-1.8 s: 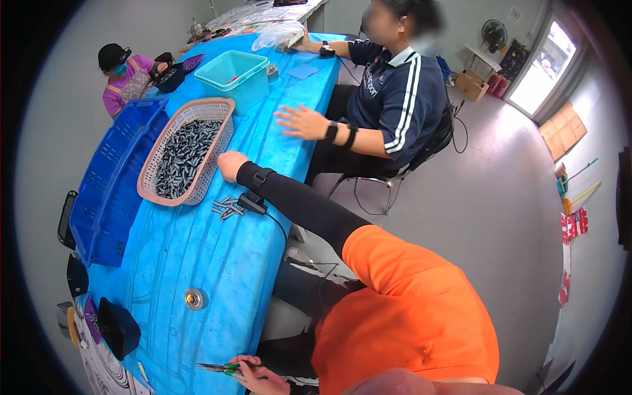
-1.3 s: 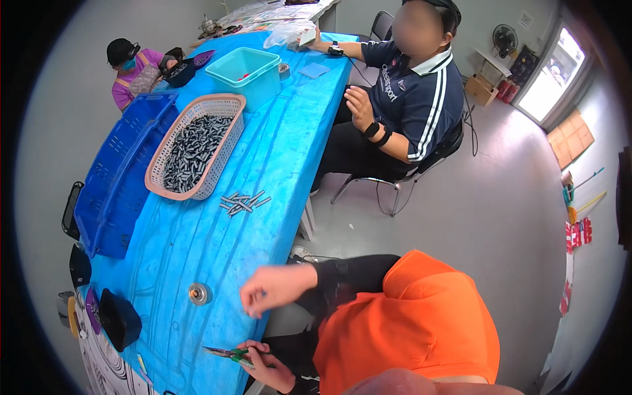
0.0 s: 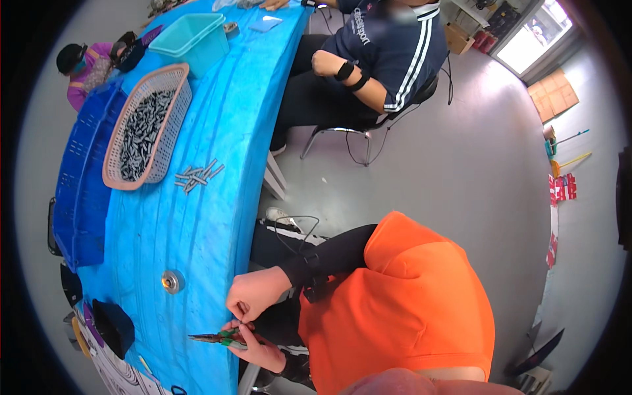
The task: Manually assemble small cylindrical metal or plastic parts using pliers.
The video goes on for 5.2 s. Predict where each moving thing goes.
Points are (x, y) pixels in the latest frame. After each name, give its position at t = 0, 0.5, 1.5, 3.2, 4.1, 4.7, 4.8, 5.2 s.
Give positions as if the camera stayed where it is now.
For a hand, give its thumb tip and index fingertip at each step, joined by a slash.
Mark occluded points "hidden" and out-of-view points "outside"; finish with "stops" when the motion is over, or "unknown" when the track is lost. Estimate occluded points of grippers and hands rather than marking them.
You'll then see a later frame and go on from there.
green-handled needle-nose pliers: (222, 339) (221, 342) (222, 343) (233, 374) (220, 327) (227, 347) (223, 345) (222, 344)
short black-and-white striped piece: (240, 322) (236, 323) (239, 325) (243, 352) (239, 307) hidden hidden hidden
left hand: (238, 326)/(230, 322) (235, 326)/(228, 324) (236, 330)/(225, 330) (235, 358)/(227, 361) (237, 309)/(220, 312) (232, 325)/(221, 332) (232, 327)/(225, 331) (228, 326)/(225, 329)
right hand: (248, 321)/(249, 317) (244, 324)/(247, 318) (237, 321)/(236, 314) (175, 60)/(178, 53) (248, 304)/(237, 299) (190, 59)/(186, 47) (194, 63)/(191, 54) (194, 61)/(193, 53)

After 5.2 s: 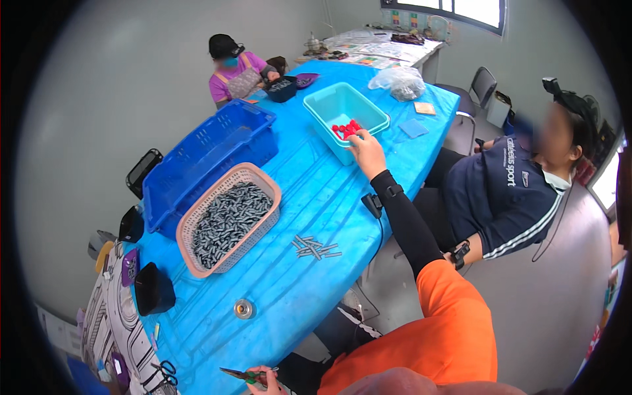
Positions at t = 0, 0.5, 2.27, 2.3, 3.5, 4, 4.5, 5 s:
green-handled needle-nose pliers: (249, 376) (251, 373) (253, 372) (253, 372) (246, 373) (249, 370) (251, 367) (265, 360)
short black-and-white striped piece: hidden hidden (277, 369) (276, 369) (245, 307) (243, 307) (243, 307) (262, 340)
right hand: (349, 147)/(350, 139) (359, 194)/(365, 211) (282, 369)/(281, 367) (282, 368)/(281, 367) (251, 307)/(252, 304) (249, 308)/(250, 305) (249, 308)/(250, 305) (266, 338)/(266, 337)

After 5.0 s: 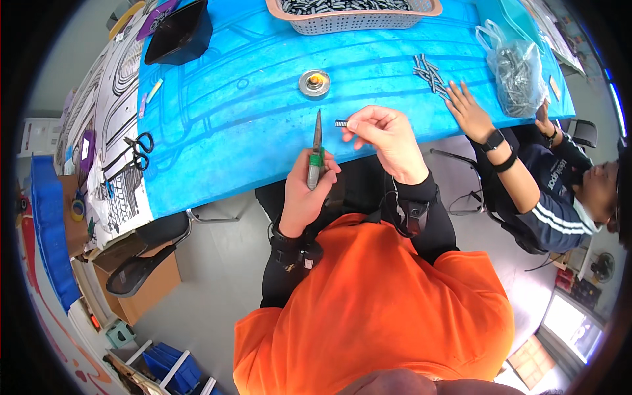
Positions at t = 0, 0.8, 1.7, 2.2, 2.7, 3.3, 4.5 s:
green-handled needle-nose pliers: (317, 153) (324, 158) (284, 160) (274, 166) (279, 167) (284, 169) (303, 164)
small pile of black-and-white striped pieces: (431, 75) (431, 75) (431, 75) (431, 75) (392, 82) (378, 89) (380, 96)
short black-and-white striped piece: (342, 123) (336, 129) (415, 12) hidden hidden hidden hidden
short black-and-white striped piece: hidden hidden (416, 124) (416, 124) (409, 75) hidden hidden
short black-and-white striped piece: hidden hidden hidden hidden hidden (383, 84) (337, 180)
left hand: (331, 171)/(327, 158) (339, 169)/(335, 167) (310, 174)/(308, 160) (298, 179)/(295, 166) (304, 180)/(301, 166) (311, 181)/(305, 167) (334, 180)/(326, 168)
right hand: (352, 122)/(349, 122) (349, 130)/(344, 129) (419, 24)/(423, 19) (413, 113)/(433, 103) (403, 77)/(410, 78) (388, 90)/(394, 86) (344, 182)/(346, 180)

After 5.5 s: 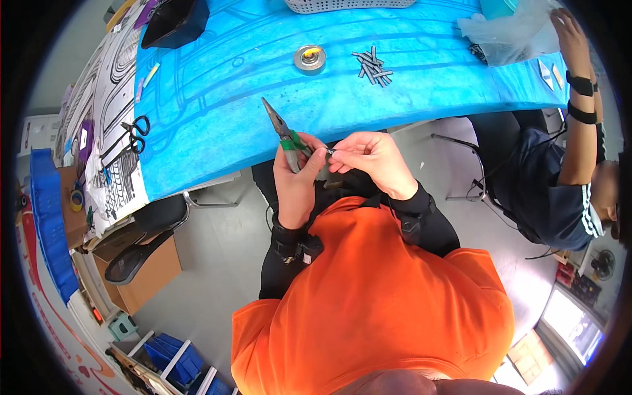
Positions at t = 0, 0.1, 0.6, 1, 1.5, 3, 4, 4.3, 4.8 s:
green-handled needle-nose pliers: (286, 138) (283, 137) (281, 133) (269, 134) (268, 133) (314, 136) (281, 136) stops
short black-and-white striped piece: (330, 151) (328, 149) (332, 133) (331, 55) (318, 52) (325, 109) outside hidden hidden
left hand: (324, 150)/(315, 142) (320, 148)/(311, 139) (319, 144)/(309, 134) (303, 142)/(295, 132) (302, 140)/(293, 130) (327, 149)/(324, 146) (307, 151)/(305, 139) stops
right hand: (338, 153)/(335, 151) (339, 150)/(334, 148) (341, 135)/(341, 134) (338, 60)/(341, 59) (326, 57)/(328, 56) (337, 106)/(334, 108) outside (366, 56)/(389, 55) (388, 44)/(389, 44)

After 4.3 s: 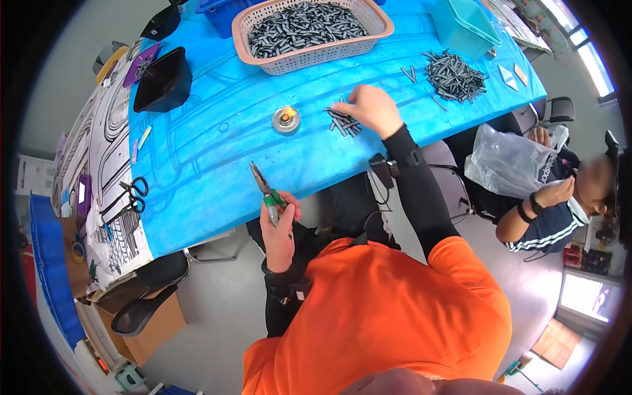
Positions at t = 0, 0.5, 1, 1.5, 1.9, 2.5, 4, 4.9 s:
green-handled needle-nose pliers: (268, 195) (267, 195) (285, 183) (281, 188) (280, 189) (270, 185) (269, 186) (299, 185)
short black-and-white striped piece: hidden (347, 92) (323, 199) (316, 198) (315, 194) (309, 186) (290, 113) (303, 158)
left hand: (290, 205)/(287, 195) (291, 205)/(288, 195) (314, 198)/(308, 185) (312, 199)/(303, 188) (312, 194)/(300, 188) (303, 189)/(292, 179) (299, 191)/(292, 185) (315, 196)/(311, 190)
right hand: (334, 110)/(355, 105) (352, 96)/(354, 95) (331, 199)/(329, 198) (323, 198)/(326, 196) (321, 195)/(322, 191) (317, 186)/(315, 185) (298, 115)/(299, 113) (312, 156)/(310, 157)

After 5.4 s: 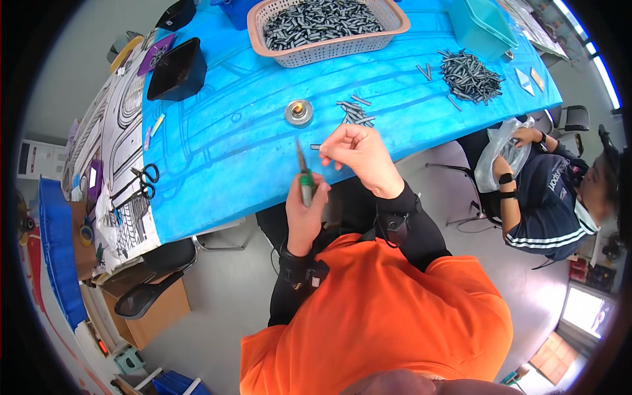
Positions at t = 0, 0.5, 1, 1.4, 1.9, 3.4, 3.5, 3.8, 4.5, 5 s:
green-handled needle-nose pliers: (305, 175) (275, 185) (286, 181) (292, 175) (291, 177) (286, 178) (286, 178) (285, 176) (277, 177) (290, 174)
short black-and-white striped piece: (361, 100) (361, 100) (358, 95) (331, 190) (327, 192) (323, 185) (324, 184) (325, 156) (307, 104) (311, 110)
left hand: (323, 184)/(320, 182) (300, 193)/(297, 186) (308, 189)/(305, 181) (317, 192)/(319, 179) (319, 187)/(312, 176) (318, 187)/(307, 178) (318, 186)/(306, 177) (315, 183)/(305, 175) (305, 183)/(298, 176) (312, 185)/(304, 178)
right hand: (326, 148)/(326, 150) (366, 72)/(373, 64) (362, 92)/(365, 91) (341, 198)/(340, 194) (334, 197)/(335, 193) (331, 186)/(331, 185) (331, 186)/(331, 185) (333, 157)/(336, 156) (313, 107)/(315, 104) (320, 117)/(323, 114)

